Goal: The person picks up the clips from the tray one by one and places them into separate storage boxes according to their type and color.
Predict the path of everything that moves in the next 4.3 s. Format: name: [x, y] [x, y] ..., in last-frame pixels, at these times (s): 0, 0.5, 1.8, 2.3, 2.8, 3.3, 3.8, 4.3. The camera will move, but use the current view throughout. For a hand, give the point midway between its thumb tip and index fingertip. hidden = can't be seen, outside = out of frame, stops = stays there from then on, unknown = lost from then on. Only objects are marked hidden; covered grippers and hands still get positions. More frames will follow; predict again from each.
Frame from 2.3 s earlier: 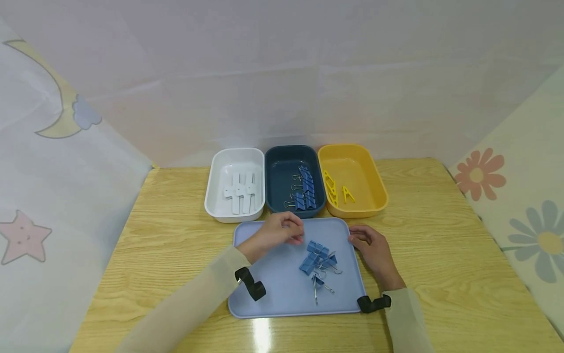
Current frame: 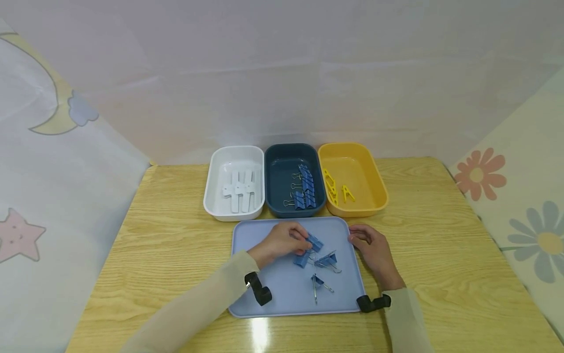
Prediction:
blue binder clip: [315, 242] [308, 241] [305, 244] [306, 247] [312, 237] [310, 231] [307, 223] [304, 216]
blue binder clip: [302, 259] [297, 256] [292, 254] stops
left hand: [315, 245] [310, 243] [305, 238] [305, 239] [304, 232] [302, 225] [299, 219] [296, 212]

